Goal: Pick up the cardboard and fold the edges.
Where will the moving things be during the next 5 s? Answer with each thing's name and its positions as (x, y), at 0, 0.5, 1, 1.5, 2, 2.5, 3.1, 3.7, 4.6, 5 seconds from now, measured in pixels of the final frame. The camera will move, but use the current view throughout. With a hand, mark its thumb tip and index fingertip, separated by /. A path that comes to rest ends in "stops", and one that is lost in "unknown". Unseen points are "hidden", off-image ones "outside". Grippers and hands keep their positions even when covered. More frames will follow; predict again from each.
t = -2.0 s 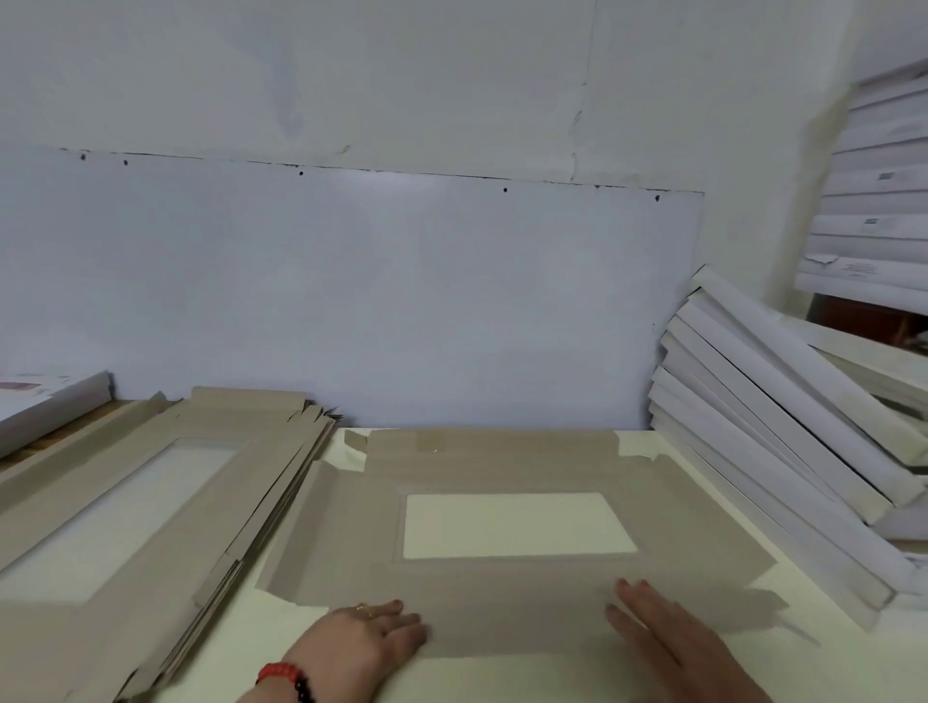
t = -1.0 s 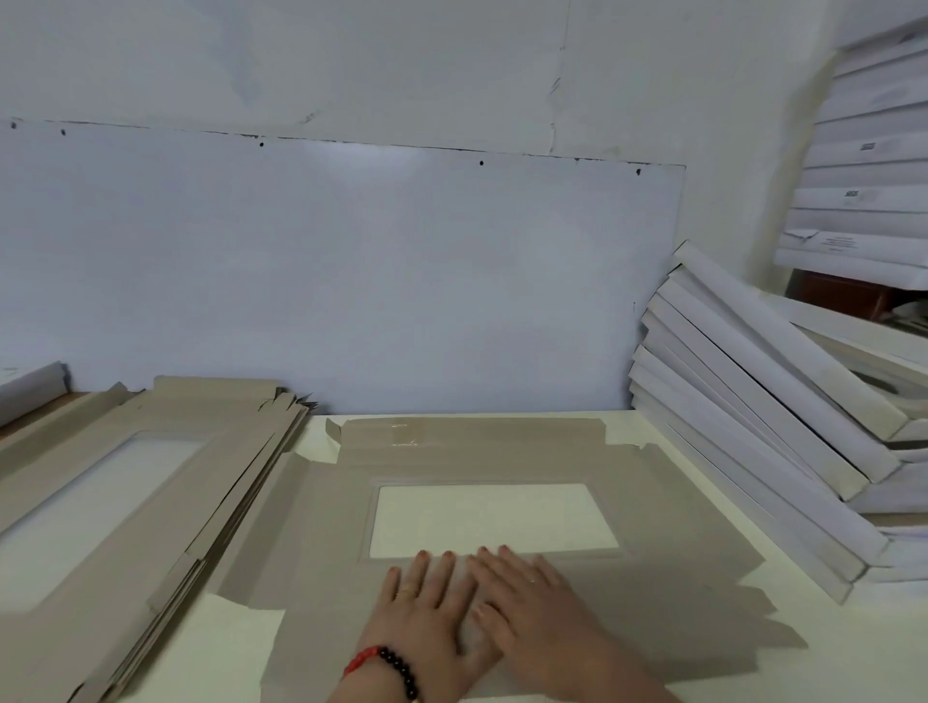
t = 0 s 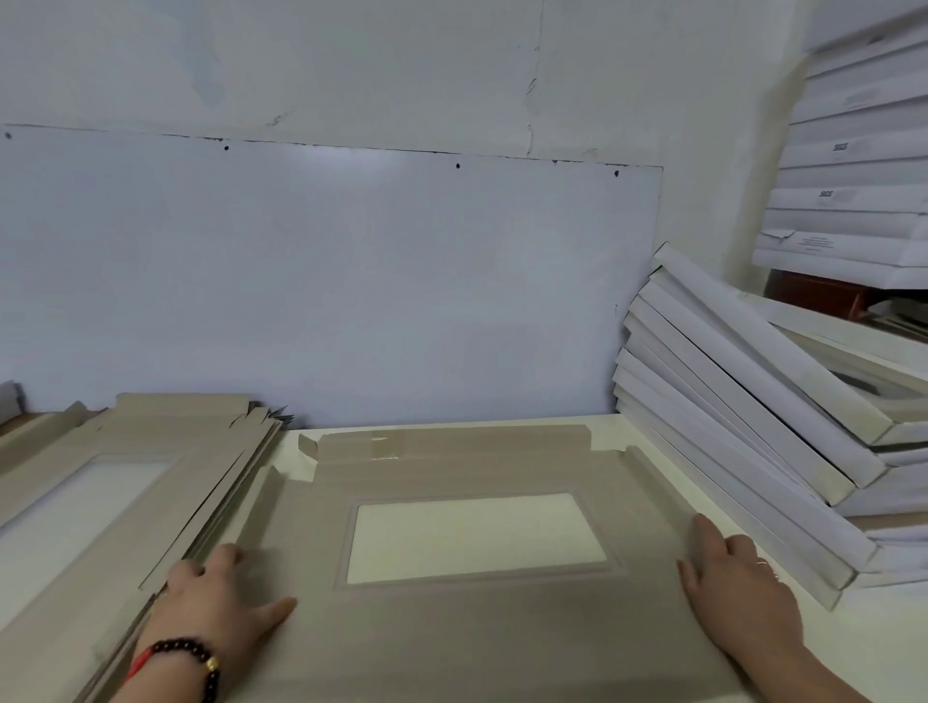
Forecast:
brown and white cardboard box blank with window: (471, 541) (478, 571) (478, 569) (469, 569) (475, 570) (475, 573) (487, 611) (479, 592) (480, 588) (472, 577)
left hand: (295, 598)/(243, 559) (229, 633)/(231, 604) (433, 568)/(443, 514) (369, 570)/(344, 518) (295, 547)/(256, 512) (274, 572)/(229, 532) (309, 553)/(295, 515) (424, 555)/(417, 502) (288, 533)/(294, 510) (441, 514)/(445, 496)
right hand: (685, 559)/(701, 520) (733, 585)/(737, 528) (465, 562)/(427, 522) (541, 560)/(535, 518) (654, 533)/(677, 509) (700, 545)/(694, 506) (643, 546)/(614, 504) (493, 548)/(489, 503) (654, 542)/(648, 544) (467, 500)/(467, 497)

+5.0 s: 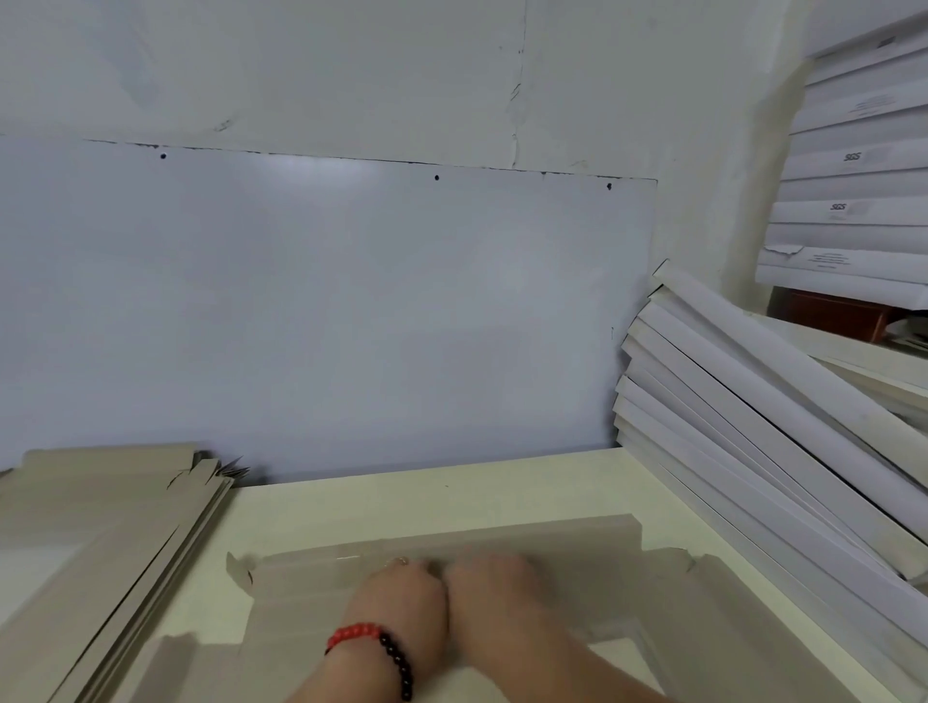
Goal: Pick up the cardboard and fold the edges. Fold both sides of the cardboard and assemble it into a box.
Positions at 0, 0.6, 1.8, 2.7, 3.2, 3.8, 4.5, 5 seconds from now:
brown and white cardboard box blank with window: (471, 689) (455, 652) (462, 641) (462, 635) (463, 638) (458, 656) (470, 665) (480, 672)
left hand: (428, 604)/(433, 575) (417, 580)/(408, 531) (289, 550)/(249, 536) (271, 551)/(248, 547) (270, 551)/(243, 545) (280, 555)/(282, 530) unknown
right hand: (460, 582)/(460, 573) (441, 584)/(427, 539) (635, 523)/(649, 532) (632, 515)/(622, 504) (609, 589)/(602, 524) (625, 559)/(591, 522) unknown

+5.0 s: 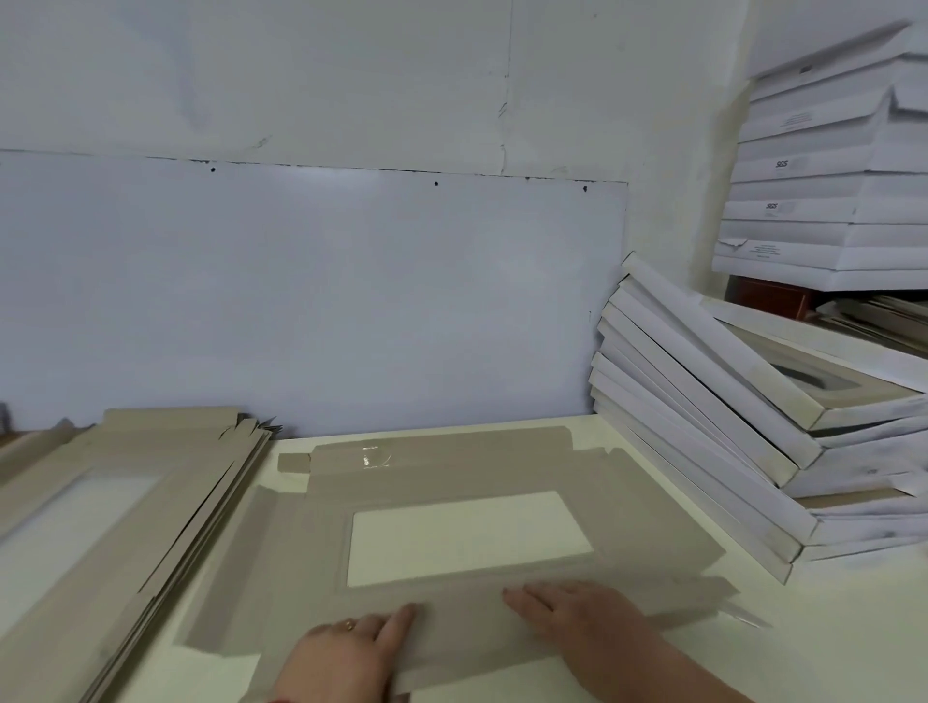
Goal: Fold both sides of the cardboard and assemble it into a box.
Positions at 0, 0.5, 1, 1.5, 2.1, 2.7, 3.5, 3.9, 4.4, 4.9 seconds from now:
brown and white cardboard box blank with window: (461, 541) (457, 524) (456, 518) (448, 510) (451, 508) (449, 513) (452, 509) (452, 513) stops
left hand: outside/(421, 644) (365, 642)/(400, 593) (358, 602)/(370, 586) (369, 543)/(361, 548) (413, 535)/(408, 498) (327, 551)/(320, 509) (355, 586)/(339, 517) (405, 601)/(367, 569) (430, 576)/(416, 583) (346, 565)/(347, 562)
right hand: (549, 639)/(506, 595) outside/(550, 659) (555, 570)/(544, 570) (510, 550)/(546, 537) (422, 543)/(422, 504) (562, 524)/(561, 491) (585, 510)/(590, 501) (524, 552)/(534, 545) (439, 572)/(450, 573) (527, 551)/(518, 523)

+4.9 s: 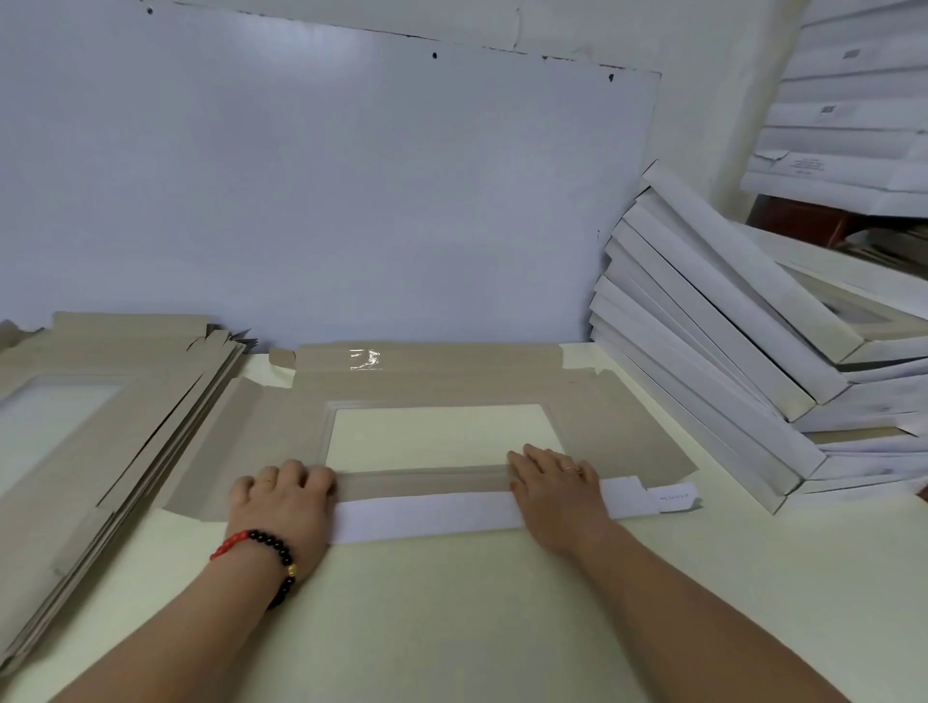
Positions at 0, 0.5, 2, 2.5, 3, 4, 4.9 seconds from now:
left hand: (328, 484)/(329, 481) (248, 491)/(256, 478) (341, 522)/(373, 484) (414, 529)/(421, 488) (417, 475)/(406, 484) (303, 485)/(291, 440) (401, 498)/(361, 448)
right hand: (518, 475)/(510, 447) (619, 473)/(613, 441) (537, 514)/(519, 488) (496, 544)/(485, 516) (442, 467)/(448, 469) (596, 474)/(598, 433) (597, 529)/(572, 527)

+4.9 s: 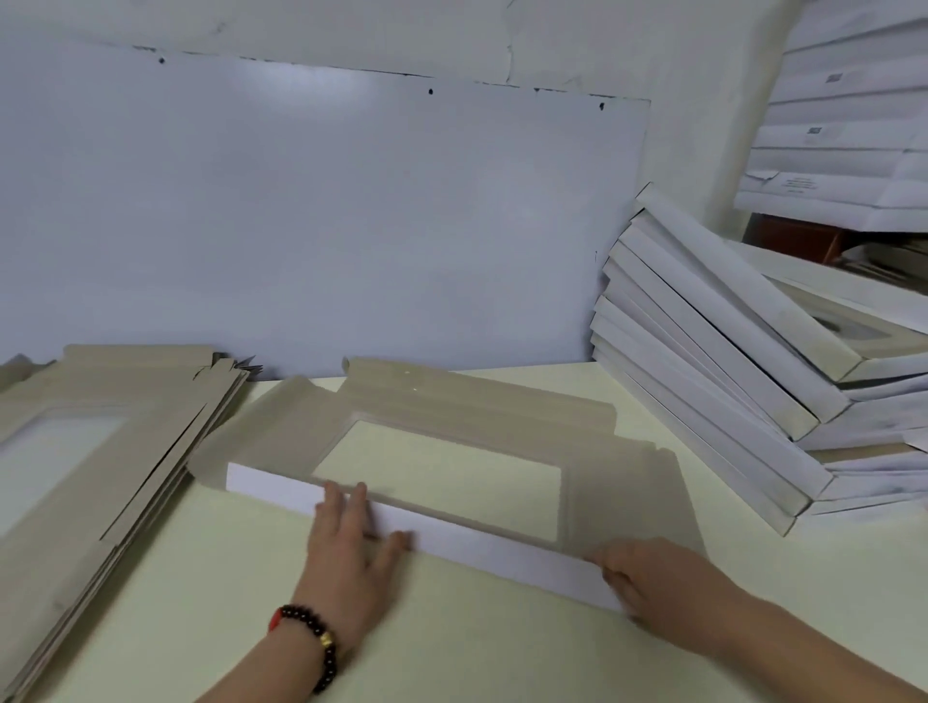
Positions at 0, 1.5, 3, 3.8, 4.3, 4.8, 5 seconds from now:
brown and white cardboard box blank with window: (450, 478) (434, 499) (441, 501) (442, 501) (446, 501) (452, 503) (454, 503)
left hand: (402, 526)/(362, 476) (450, 602)/(466, 530) (406, 518)/(411, 485) (299, 525)/(298, 480) (320, 584)/(304, 501) (390, 603)/(371, 551) (422, 601)/(413, 586)
right hand: (601, 555)/(577, 553) (505, 654)/(513, 622) (421, 518)/(409, 491) (571, 495)/(560, 463) (600, 503)/(604, 464) (550, 562)/(546, 521) (508, 604)/(517, 585)

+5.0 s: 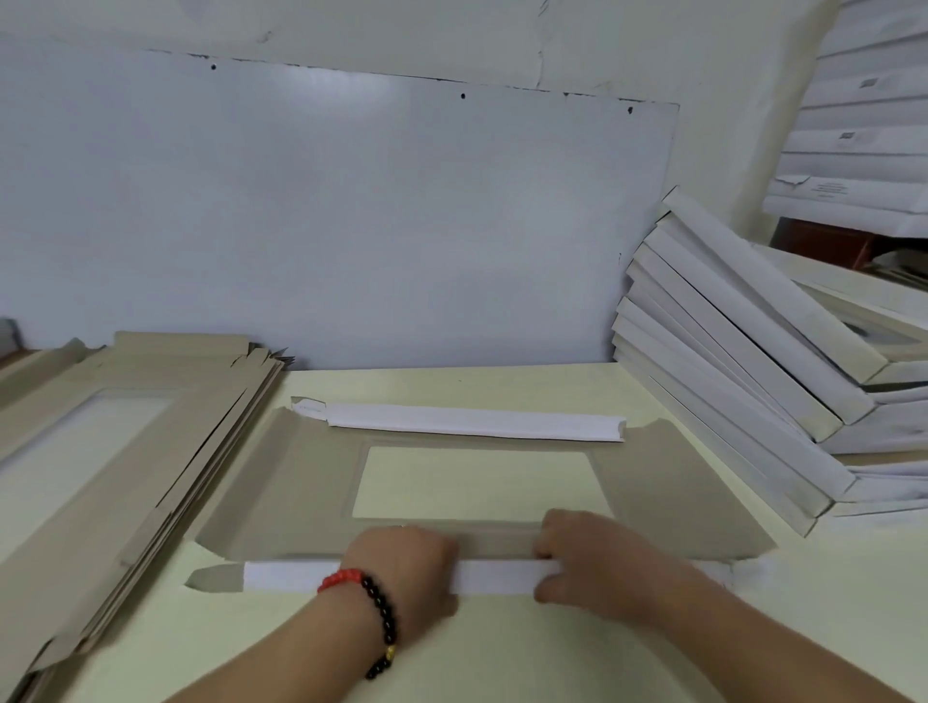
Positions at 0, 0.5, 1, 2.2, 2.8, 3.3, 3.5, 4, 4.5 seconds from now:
left hand: (448, 578)/(440, 564) (415, 584)/(413, 574) (293, 597)/(287, 572) (304, 579)/(307, 507) (377, 631)/(373, 616) (442, 580)/(451, 578) (421, 552)/(431, 549) (454, 548)/(437, 506) unknown
right hand: (530, 585)/(539, 569) (511, 662)/(523, 620) (615, 599)/(621, 584) (635, 548)/(640, 497) (612, 591)/(605, 584) (484, 608)/(483, 610) (498, 582)/(495, 572) (455, 551)/(457, 495) (593, 529)/(589, 482)

